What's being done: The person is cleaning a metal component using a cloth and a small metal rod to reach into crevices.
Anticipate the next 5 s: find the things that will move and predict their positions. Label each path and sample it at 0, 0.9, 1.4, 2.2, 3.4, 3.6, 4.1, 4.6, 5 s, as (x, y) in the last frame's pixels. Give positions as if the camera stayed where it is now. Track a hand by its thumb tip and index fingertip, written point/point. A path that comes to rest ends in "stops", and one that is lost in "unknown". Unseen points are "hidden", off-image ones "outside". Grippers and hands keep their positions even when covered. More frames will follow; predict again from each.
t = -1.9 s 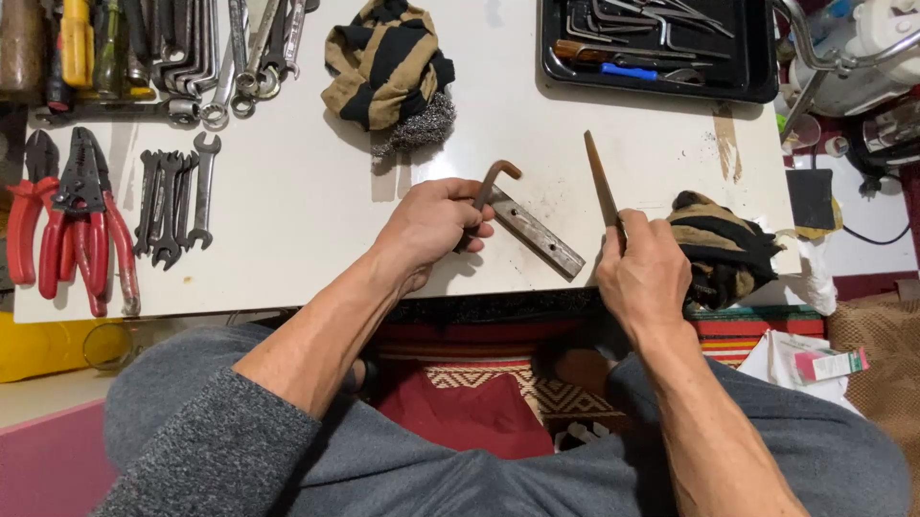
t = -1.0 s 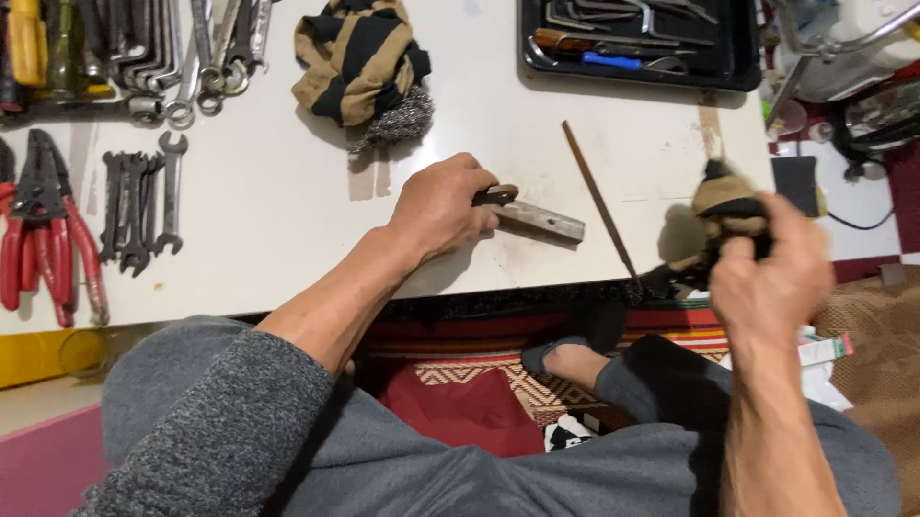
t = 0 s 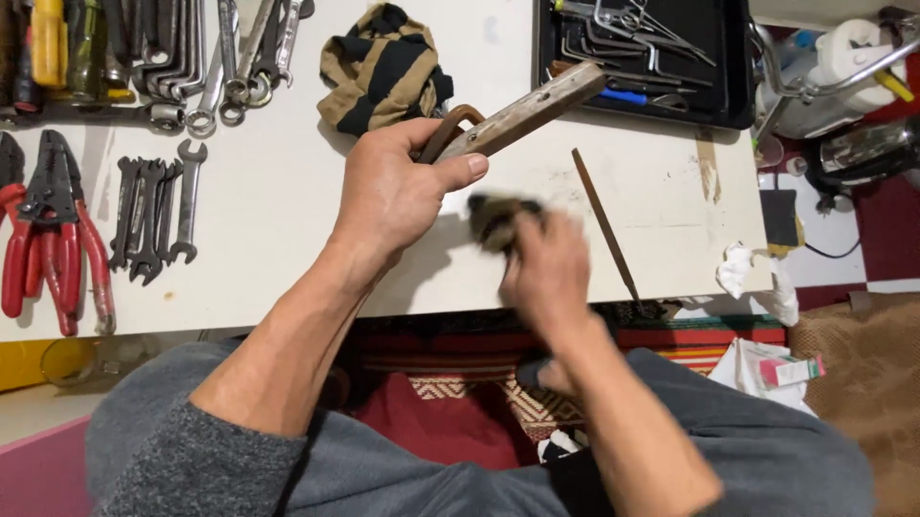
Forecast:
rusty hex key: (444, 132) (455, 129) (462, 131) (470, 135) (467, 137) (464, 139) (464, 135) (467, 137) (471, 138)
metal bar with two holes: (520, 115) (534, 110) (536, 113) (544, 118) (542, 119) (540, 122) (542, 115) (546, 118) (549, 120)
thin rusty metal file: (607, 227) (607, 227) (612, 219) (591, 196) (451, 243) (452, 258) (539, 218) (489, 255) (563, 150)
black and tan striped cloth: (503, 224) (518, 209) (518, 209) (518, 209) (518, 209) (508, 196) (606, 176) (513, 195) (660, 168)
left hand: (486, 167)/(467, 137) (502, 162)/(483, 138) (505, 165)/(485, 143) (513, 170)/(494, 150) (508, 171)/(488, 146) (509, 173)/(486, 147) (511, 169)/(488, 148) stops
right hand: (515, 245)/(514, 224) (582, 230)/(612, 201) (635, 253)/(634, 256) (604, 241)/(611, 221) (460, 255)/(465, 254) (471, 221)/(493, 193) (623, 190)/(638, 183) (496, 211)/(501, 196) (654, 184)/(677, 171)

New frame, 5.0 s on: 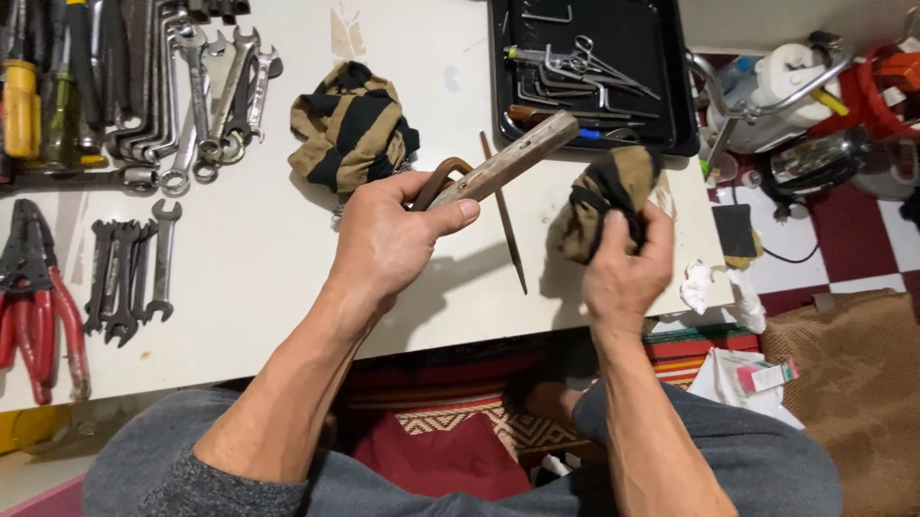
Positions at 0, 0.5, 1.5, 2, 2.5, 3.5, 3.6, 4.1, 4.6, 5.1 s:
rusty hex key: (436, 182) (434, 193) (440, 210) (431, 209) (562, 233) (555, 239) (553, 235) (544, 248) (521, 246) (527, 247)
metal bar with two holes: (506, 162) (503, 173) (495, 201) (472, 203) (446, 228) stops
black and tan striped cloth: (609, 201) (589, 190) (579, 221) (735, 190) (672, 215) (609, 237) (594, 243) (577, 254) (566, 251) (569, 251)
left hand: (478, 212)/(458, 192) (478, 222)/(456, 200) (476, 239)/(452, 221) (455, 240)/(439, 221) (570, 249)/(570, 270) (563, 251)/(564, 261) (562, 243)/(561, 258) (547, 262)/(549, 258) (524, 255)/(531, 261) (525, 263)/(533, 274)
right hand: (609, 212)/(629, 199) (573, 226)/(578, 208) (562, 256)/(551, 225) (744, 197)/(737, 170) (666, 249)/(665, 196) (599, 210)/(589, 222) (618, 207)/(582, 204) (601, 210)/(569, 208) (563, 233)/(567, 230) (570, 244)/(576, 233)

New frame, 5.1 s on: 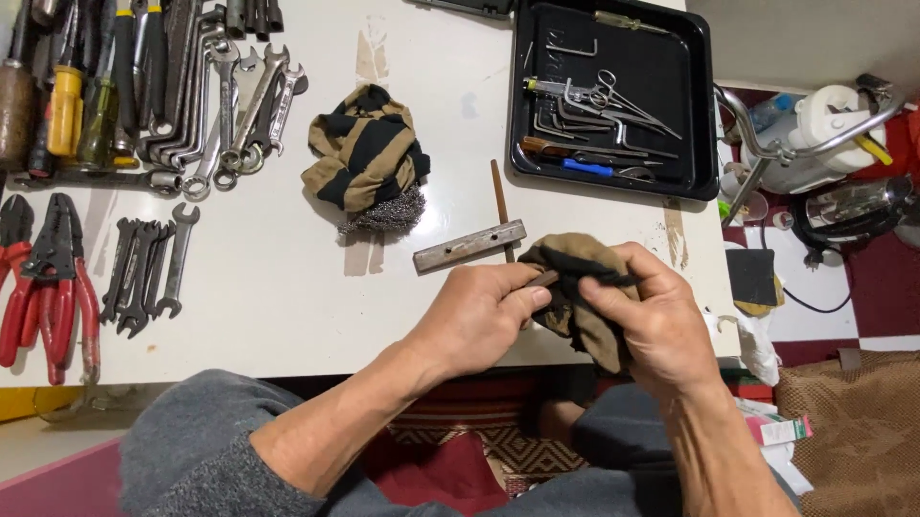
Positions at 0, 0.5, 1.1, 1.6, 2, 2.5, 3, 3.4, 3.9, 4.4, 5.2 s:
rusty hex key: (543, 279) (532, 248) (551, 251) (552, 250) (539, 244) (540, 248) (568, 274) (564, 263) (549, 287) (599, 212) (567, 249)
black and tan striped cloth: (581, 292) (595, 259) (578, 283) (581, 278) (573, 237) (574, 263) (602, 256) (613, 255) (568, 262) (561, 255) (574, 252)
left hand: (541, 293)/(548, 304) (524, 268)/(534, 271) (552, 261)/(552, 261) (559, 265)/(552, 253) (530, 262)/(541, 290) (533, 268)/(542, 284) (549, 297)/(564, 323) (541, 289)/(552, 307) (553, 302)/(553, 340) (509, 287)/(522, 274) (542, 278)/(532, 292)
right hand: (584, 278)/(591, 269) (625, 239)/(612, 204) (606, 245)/(586, 245) (611, 239)/(590, 243) (587, 272)/(581, 238) (613, 211)/(585, 219) (620, 246)/(611, 230) (663, 235)/(622, 223) (606, 253)/(582, 260) (567, 236)/(561, 274) (616, 259)/(578, 291)

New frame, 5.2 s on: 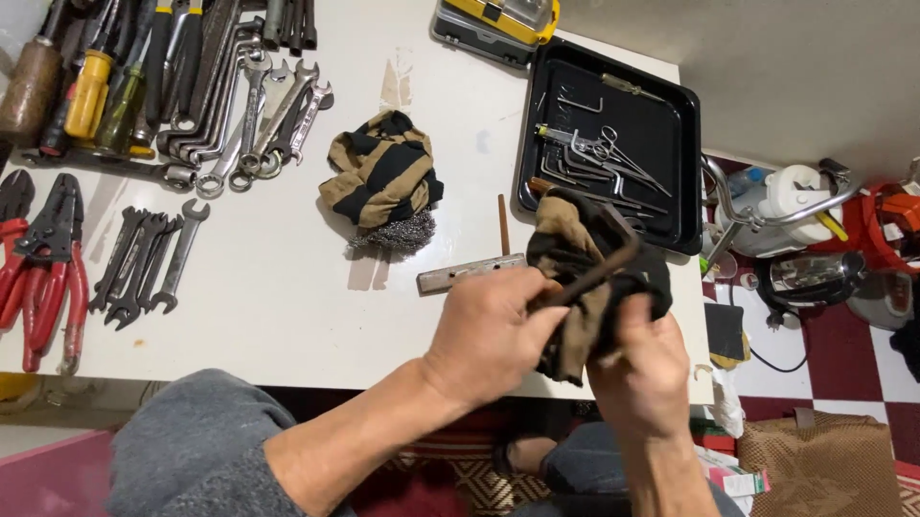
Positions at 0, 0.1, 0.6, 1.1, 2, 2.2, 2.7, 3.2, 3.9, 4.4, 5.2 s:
rusty hex key: (586, 280) (574, 289) (565, 306) (592, 291) (573, 297) (571, 302) (566, 298) (573, 289) (579, 293) (576, 312) (589, 313)
black and tan striped cloth: (595, 284) (599, 280) (605, 287) (607, 291) (602, 275) (597, 292) (592, 286) (606, 263) (607, 277) (613, 282) (626, 280)
left hand: (559, 305)/(548, 317) (552, 309)/(553, 308) (568, 318)/(567, 324) (564, 317)/(564, 344) (553, 301)/(540, 329) (546, 308)/(541, 333) (545, 309)/(539, 329) (563, 297)/(557, 319) (563, 305)/(567, 340) (567, 318)/(568, 347) (573, 324)/(580, 357)
right hand: (637, 295)/(594, 322) (596, 296)/(604, 264) (630, 281)/(613, 264) (651, 236)/(629, 278) (612, 276)/(620, 257) (610, 263)/(614, 272) (606, 262)/(607, 262) (620, 271)/(616, 262) (638, 253)/(633, 244) (635, 271)/(645, 253) (650, 274)/(650, 269)

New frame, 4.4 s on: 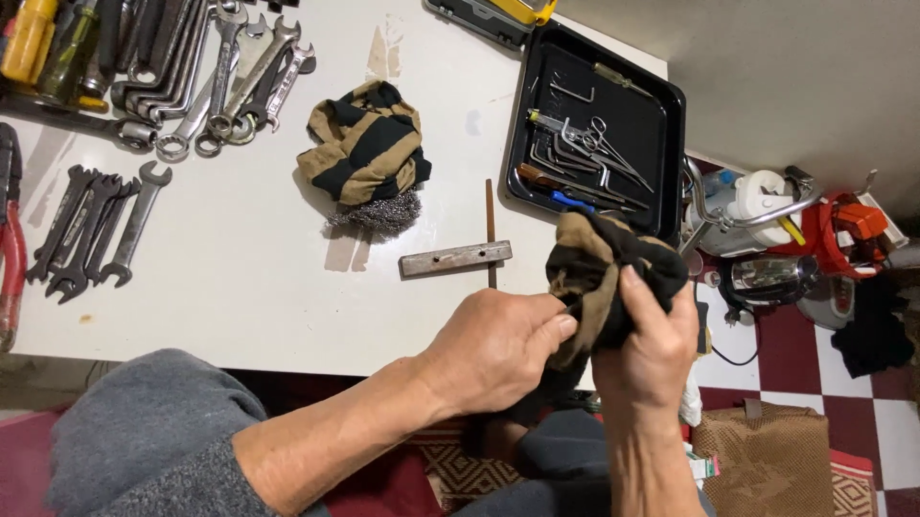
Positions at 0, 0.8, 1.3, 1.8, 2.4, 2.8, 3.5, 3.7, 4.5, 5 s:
rusty hex key: (571, 309) (584, 311) (592, 278) (601, 296) (592, 303) (582, 296) (556, 240) (522, 243) (524, 202) (533, 215)
black and tan striped cloth: (607, 280) (623, 279) (631, 263) (620, 301) (612, 313) (603, 316) (625, 295) (592, 297) (537, 312) (543, 301)
left hand: (562, 315)/(559, 343) (568, 321)/(572, 355) (558, 302)/(572, 331) (565, 310)/(564, 346) (559, 304)/(553, 346) (559, 297)/(550, 337) (541, 252)/(539, 295) (552, 256)/(539, 283) (556, 256)/(556, 255) (569, 259)/(548, 262)
right hand: (630, 270)/(641, 253) (648, 275)/(648, 270) (666, 282)/(658, 240) (689, 265)/(654, 259) (662, 253)/(633, 297) (617, 277)/(615, 280) (683, 282)/(640, 270) (630, 300)/(595, 281) (551, 331)/(535, 285) (527, 336)/(531, 289)

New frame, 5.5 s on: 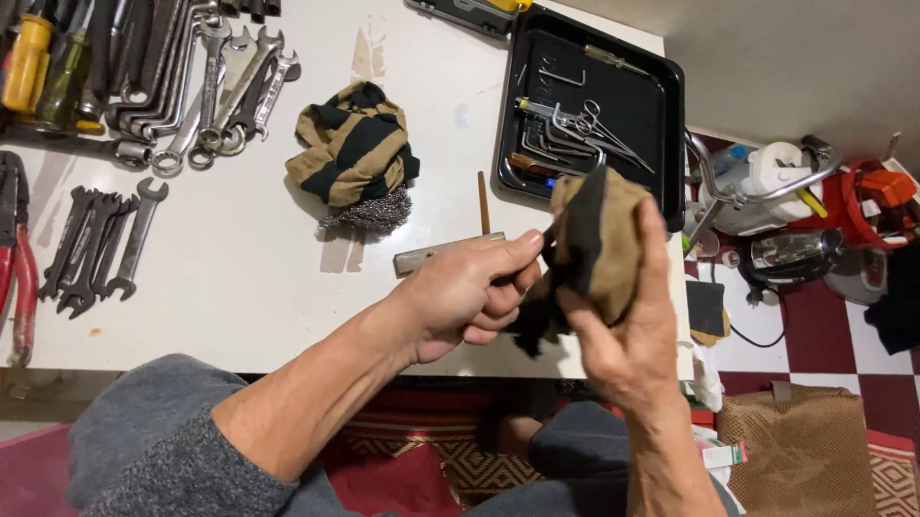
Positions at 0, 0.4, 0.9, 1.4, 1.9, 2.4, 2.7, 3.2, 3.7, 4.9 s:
rusty hex key: (551, 233) (550, 252) (549, 273) (551, 263) (554, 253) (569, 274) (564, 268) (558, 259) (561, 255) (563, 265)
black and tan striped cloth: (592, 253) (583, 316) (579, 302) (584, 281) (621, 272) (583, 309) (574, 287) (612, 271) (592, 275) (588, 286)
left hand: (533, 230)/(525, 283) (556, 280)/(526, 324) (545, 272)/(536, 322) (546, 259)/(542, 311) (529, 250)/(524, 304) (547, 274)/(531, 316) (542, 273)/(529, 320) (533, 259)/(523, 307) (538, 254)/(537, 306) (547, 274)/(534, 314)
right hand: (572, 304)/(642, 202) (579, 313)/(579, 289) (607, 260)/(582, 282) (597, 252)/(579, 282) (688, 251)/(654, 260) (613, 251)/(595, 256) (571, 288)/(576, 246) (645, 261)/(628, 230) (640, 241)/(620, 225) (618, 242)/(598, 243)

